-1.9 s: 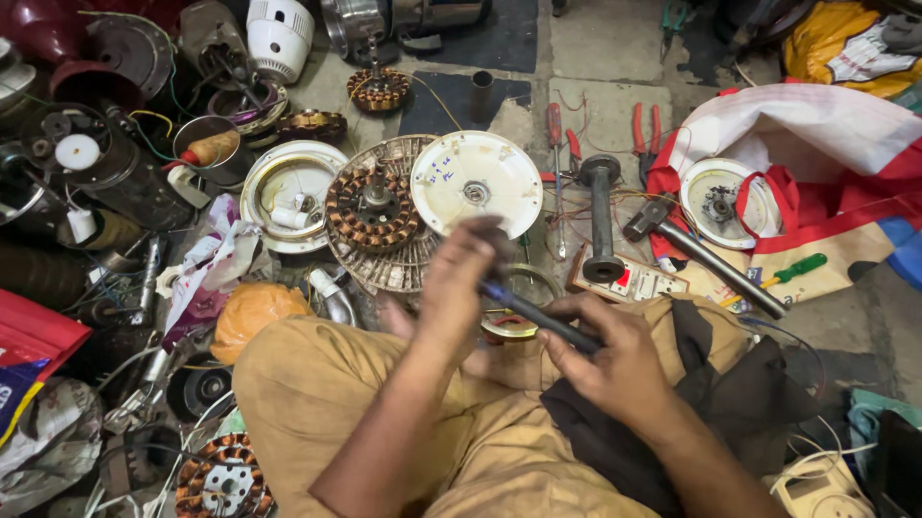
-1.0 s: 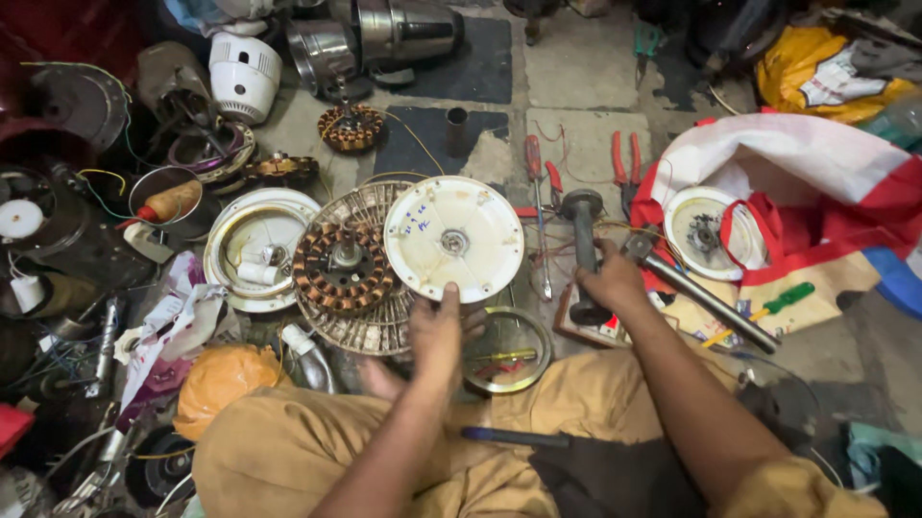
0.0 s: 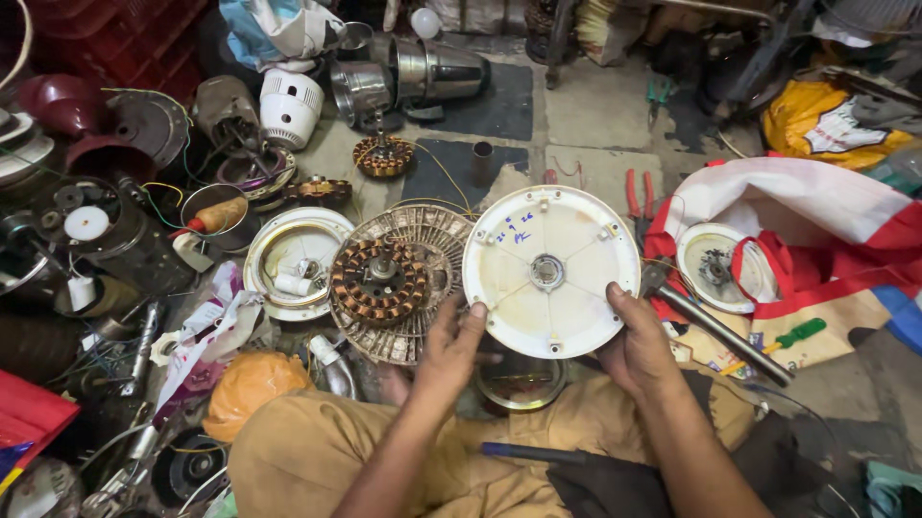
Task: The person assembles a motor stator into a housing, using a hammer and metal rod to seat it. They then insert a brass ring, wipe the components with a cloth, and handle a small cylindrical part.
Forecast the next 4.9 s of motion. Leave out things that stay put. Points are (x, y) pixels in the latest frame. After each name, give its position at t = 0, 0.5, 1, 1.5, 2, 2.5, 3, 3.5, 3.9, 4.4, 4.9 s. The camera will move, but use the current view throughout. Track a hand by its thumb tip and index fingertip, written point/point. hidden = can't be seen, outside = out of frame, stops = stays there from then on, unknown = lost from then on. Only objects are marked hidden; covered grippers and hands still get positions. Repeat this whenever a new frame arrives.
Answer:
white round fan housing cover: (550, 272) (577, 291) (553, 273) (459, 313) (263, 250) (271, 249) (308, 248) (506, 256) (223, 207) (292, 275) (420, 285)
copper-wound stator with shaft: (379, 279) (379, 279) (379, 279) (379, 279) (379, 279) (379, 279) (379, 279) (379, 279) (379, 279) (426, 271) (537, 305)
dark flanged metal pipe stand: hidden hidden hidden (598, 274) (602, 262) (554, 277) (535, 251) (537, 245) stops
left hand: (478, 310)/(474, 293) (406, 311)/(386, 290) (341, 282)/(314, 288) (409, 336)/(394, 340) (258, 293)/(266, 266) (266, 294)/(268, 268) (273, 287)/(288, 258) (442, 282)/(446, 272) (194, 291)/(176, 267) (285, 311)/(259, 293) (415, 307)/(335, 288)
right hand: (617, 286)/(588, 270) (674, 299)/(610, 265) (632, 281)/(586, 265) (605, 279)/(602, 272) (585, 267)/(598, 229) (551, 266)/(534, 267) (541, 226)/(531, 245) (614, 253)/(579, 246) (442, 282)/(455, 240) (450, 254)/(450, 248) (551, 265)/(550, 259)

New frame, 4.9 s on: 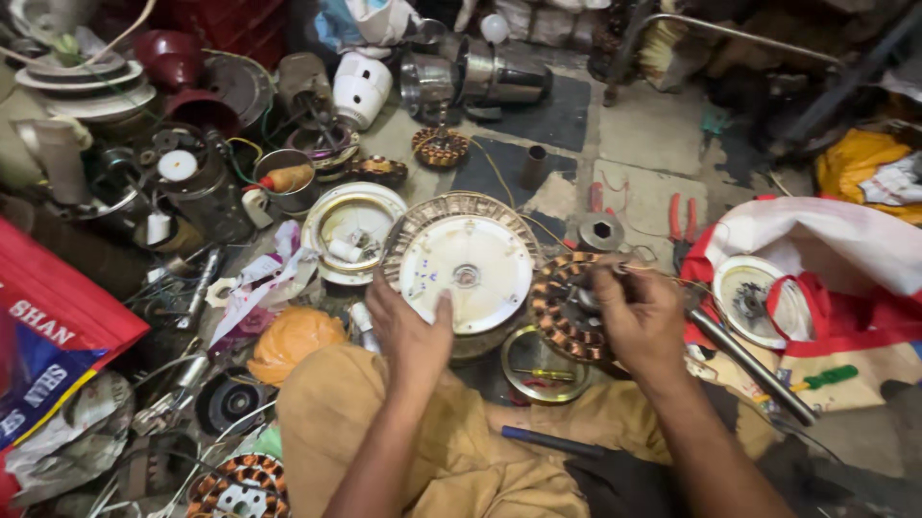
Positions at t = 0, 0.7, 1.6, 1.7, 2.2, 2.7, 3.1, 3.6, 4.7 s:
white round fan housing cover: (465, 273) (468, 267) (468, 267) (468, 267) (468, 267) (468, 267) (462, 271) (500, 250) (525, 270)
copper-wound stator with shaft: (583, 305) (609, 347) (642, 353) (644, 353) (632, 348) (632, 344) (633, 340) (628, 335) (620, 326)
left hand: (453, 295)/(383, 264) (623, 418)/(554, 284) (542, 316)/(576, 286) (545, 317)/(564, 295) (536, 309)/(531, 299) (524, 297)/(524, 323) (430, 264)/(392, 248) (448, 275)/(432, 261) (491, 313)/(475, 296)
right hand: (597, 272)/(596, 266) (660, 311)/(657, 247) (703, 375)/(639, 315) (700, 376)/(635, 318) (686, 377)/(632, 320) (656, 379)/(636, 310) (660, 377)/(648, 299) (648, 365)/(644, 290) (658, 329)/(637, 290)

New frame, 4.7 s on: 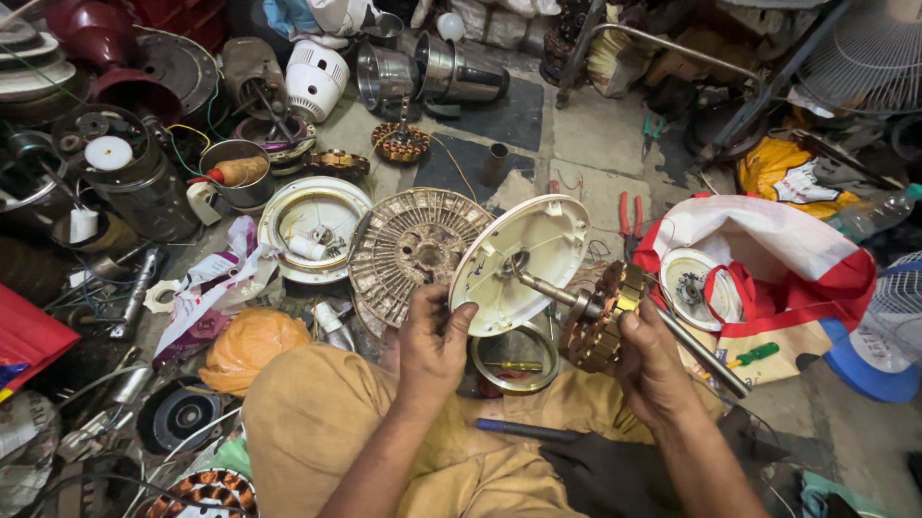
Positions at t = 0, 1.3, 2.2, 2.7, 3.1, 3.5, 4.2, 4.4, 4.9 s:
white round fan housing cover: (519, 265) (511, 275) (537, 308) (530, 317) (554, 321) (593, 269) (594, 202) (594, 199) (573, 223)
copper-wound stator with shaft: (604, 315) (598, 318) (581, 316) (569, 313) (579, 311) (599, 253) (590, 175) (592, 176) (574, 208)
left hand: (469, 309)/(452, 293) (477, 313)/(460, 298) (503, 294)/(541, 265) (507, 299)/(549, 268) (489, 286)/(556, 275) (513, 210)/(566, 229) (549, 139)/(560, 164) (553, 143)/(563, 166) (534, 182)/(542, 199)
right hand: (630, 318)/(605, 283) (649, 292)/(592, 287) (569, 352)/(616, 269) (550, 363)/(599, 260) (613, 307)/(667, 245) (657, 250)/(622, 238) (642, 146)/(608, 148) (644, 150)/(610, 154) (619, 189)/(592, 187)

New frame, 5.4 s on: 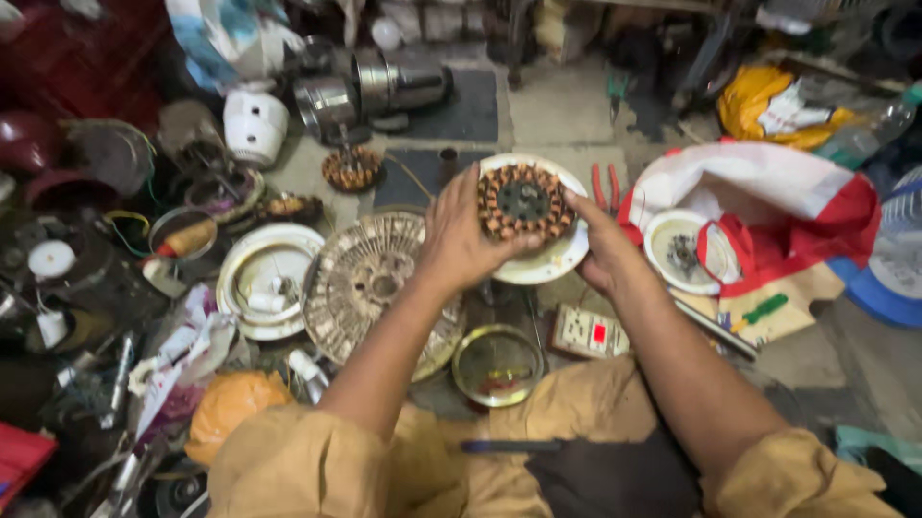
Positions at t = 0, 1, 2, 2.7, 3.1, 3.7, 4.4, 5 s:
steel-handled hammer: (709, 325) (658, 286) (701, 279) (571, 147) (553, 138) (544, 168) (571, 127) (705, 341)
left hand: (534, 243)/(467, 166) (545, 250)/(495, 154) (454, 197)/(406, 190) (506, 217)/(502, 214) (507, 219)/(502, 218) (504, 215)/(503, 214) (504, 214)/(500, 210) (169, 299)/(155, 293)
right hand: (561, 183)/(538, 180) (658, 292)/(659, 263) (705, 314)/(715, 305) (590, 188)/(601, 149) (581, 183)/(590, 144) (577, 206)/(583, 166) (597, 173)/(608, 129) (672, 359)/(685, 373)

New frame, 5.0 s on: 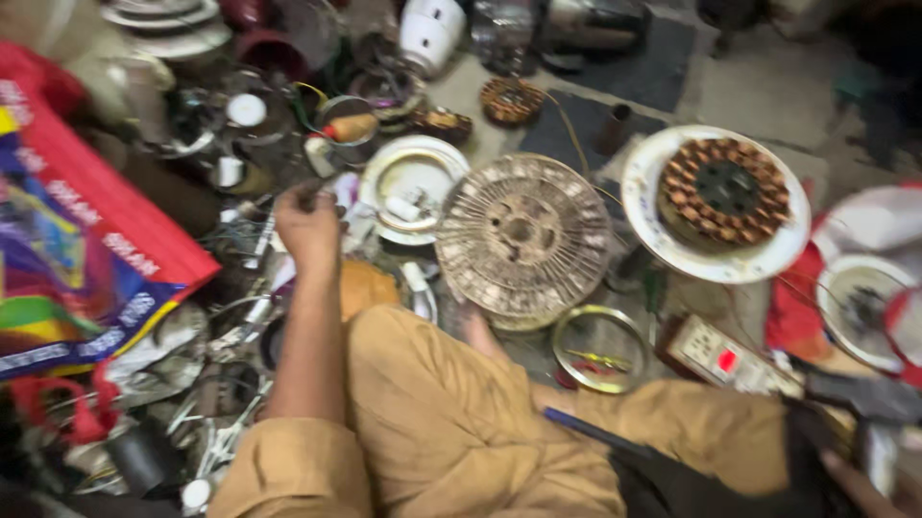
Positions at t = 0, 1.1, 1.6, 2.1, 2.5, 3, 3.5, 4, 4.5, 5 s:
steel-handled hammer: (869, 424) hidden hidden hidden (901, 476) outside (860, 475) (848, 441) outside outside
hex socket metal tube: (264, 242) (264, 242) (264, 242) (264, 242) (264, 242) (405, 197) (732, 93) (793, 119) stops
left hand: (329, 183)/(318, 173) (605, 430)/(601, 417) (579, 319)/(588, 301) (283, 221)/(273, 213) (277, 226)/(255, 205) (266, 210)/(267, 228) (727, 160)/(736, 120) (758, 174)/(760, 123) (748, 177)/(758, 132) (747, 177)/(760, 135)

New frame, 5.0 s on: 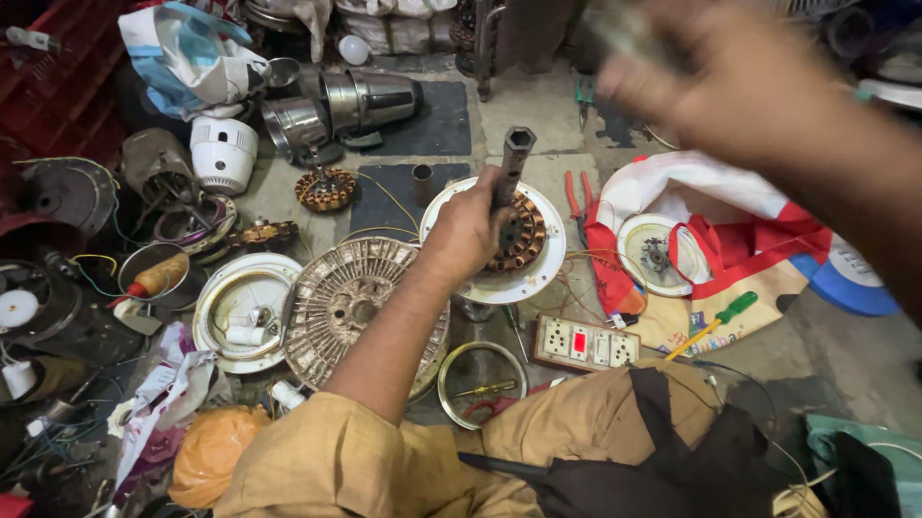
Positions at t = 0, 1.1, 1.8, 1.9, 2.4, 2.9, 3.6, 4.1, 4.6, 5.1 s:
steel-handled hammer: (627, 32) (593, 63) (584, 51) (583, 94) (593, 62) (615, 8) (779, 137) (566, 88) (655, 206) (625, 297)
hex socket metal tube: (510, 170) (513, 167) (517, 168) (513, 171) (511, 164) (517, 166) (516, 166) (511, 173) (301, 67) (381, 291)
left hand: (508, 212)/(502, 181) (508, 212)/(501, 182) (513, 211)/(503, 179) (512, 209)/(502, 175) (511, 209)/(500, 178) (509, 212)/(500, 183) (511, 214)/(503, 182) (511, 210)/(501, 181) (360, 120)/(344, 104) (370, 334)/(357, 302)
right hand: (612, 79)/(629, 39) (616, 117)/(626, 91) (614, 93)/(638, 58) (601, 144)/(617, 118) (611, 117)/(634, 90) (619, 63)/(651, 45) (617, 46)/(664, 15) (577, 123)/(603, 116) (648, 239)/(665, 215) (593, 287)/(594, 264)

